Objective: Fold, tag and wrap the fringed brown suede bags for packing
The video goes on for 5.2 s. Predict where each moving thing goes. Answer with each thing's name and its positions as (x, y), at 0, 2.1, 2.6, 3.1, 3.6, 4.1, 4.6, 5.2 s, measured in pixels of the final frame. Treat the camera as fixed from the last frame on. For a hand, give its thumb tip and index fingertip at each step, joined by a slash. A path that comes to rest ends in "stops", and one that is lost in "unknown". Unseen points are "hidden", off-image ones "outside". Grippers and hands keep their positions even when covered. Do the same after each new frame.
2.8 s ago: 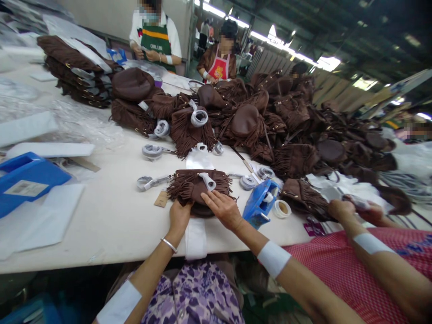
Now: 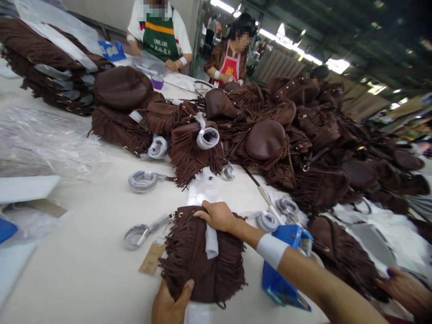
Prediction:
fringed brown suede bag: (203, 255) hidden (185, 272) (192, 268) (207, 276) (215, 275) (220, 272) (213, 257)
white foam sheet: hidden hidden hidden hidden (218, 320) (210, 303) (214, 295) (201, 311)
left hand: (188, 278)/(181, 269) outside unknown

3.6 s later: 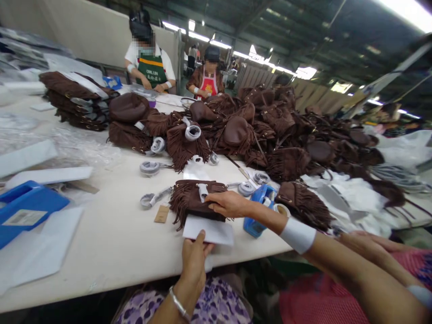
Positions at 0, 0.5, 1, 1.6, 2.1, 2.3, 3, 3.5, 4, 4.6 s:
white foam sheet: (208, 230) (202, 226) (204, 222) (195, 229) (194, 228) (193, 227) (191, 230) stops
left hand: (205, 231)/(202, 227) (200, 226)/(195, 224) (204, 223)/(200, 218) (202, 226)/(202, 223) (202, 227)/(202, 224) (193, 226)/(191, 224) (194, 237)/(191, 224) (196, 231)/(205, 215) (198, 226)/(202, 213) (193, 231)/(203, 212)
right hand: (213, 208)/(206, 204) (216, 205)/(209, 201) (215, 211)/(209, 206) (212, 231)/(202, 221) (212, 232)/(204, 223) (213, 229)/(204, 221) (209, 233)/(200, 223) (209, 211)/(204, 210) (169, 183)/(179, 184) (177, 175)/(180, 177)

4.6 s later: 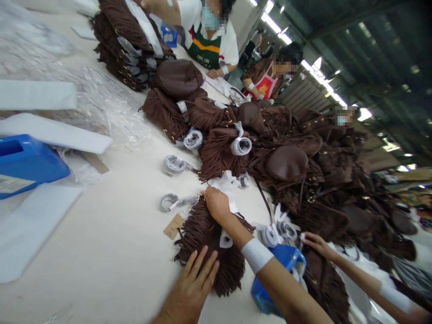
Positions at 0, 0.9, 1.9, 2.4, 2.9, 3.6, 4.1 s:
left hand: (199, 285)/(220, 266) (191, 252)/(186, 238) (242, 284)/(254, 274) (190, 247)/(198, 238) (191, 255)/(192, 262) (189, 257)/(194, 256) (197, 255)/(193, 253)
right hand: (203, 193)/(205, 196) (218, 234)/(217, 219) unknown

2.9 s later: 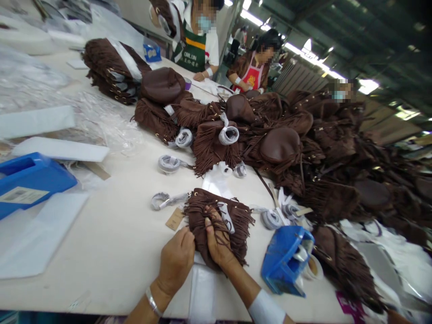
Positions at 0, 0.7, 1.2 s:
left hand: (190, 240)/(193, 246) (189, 242)/(194, 240) (194, 237)/(191, 236)
right hand: (208, 222)/(207, 208) (211, 222)/(207, 210) (202, 231)/(203, 218)

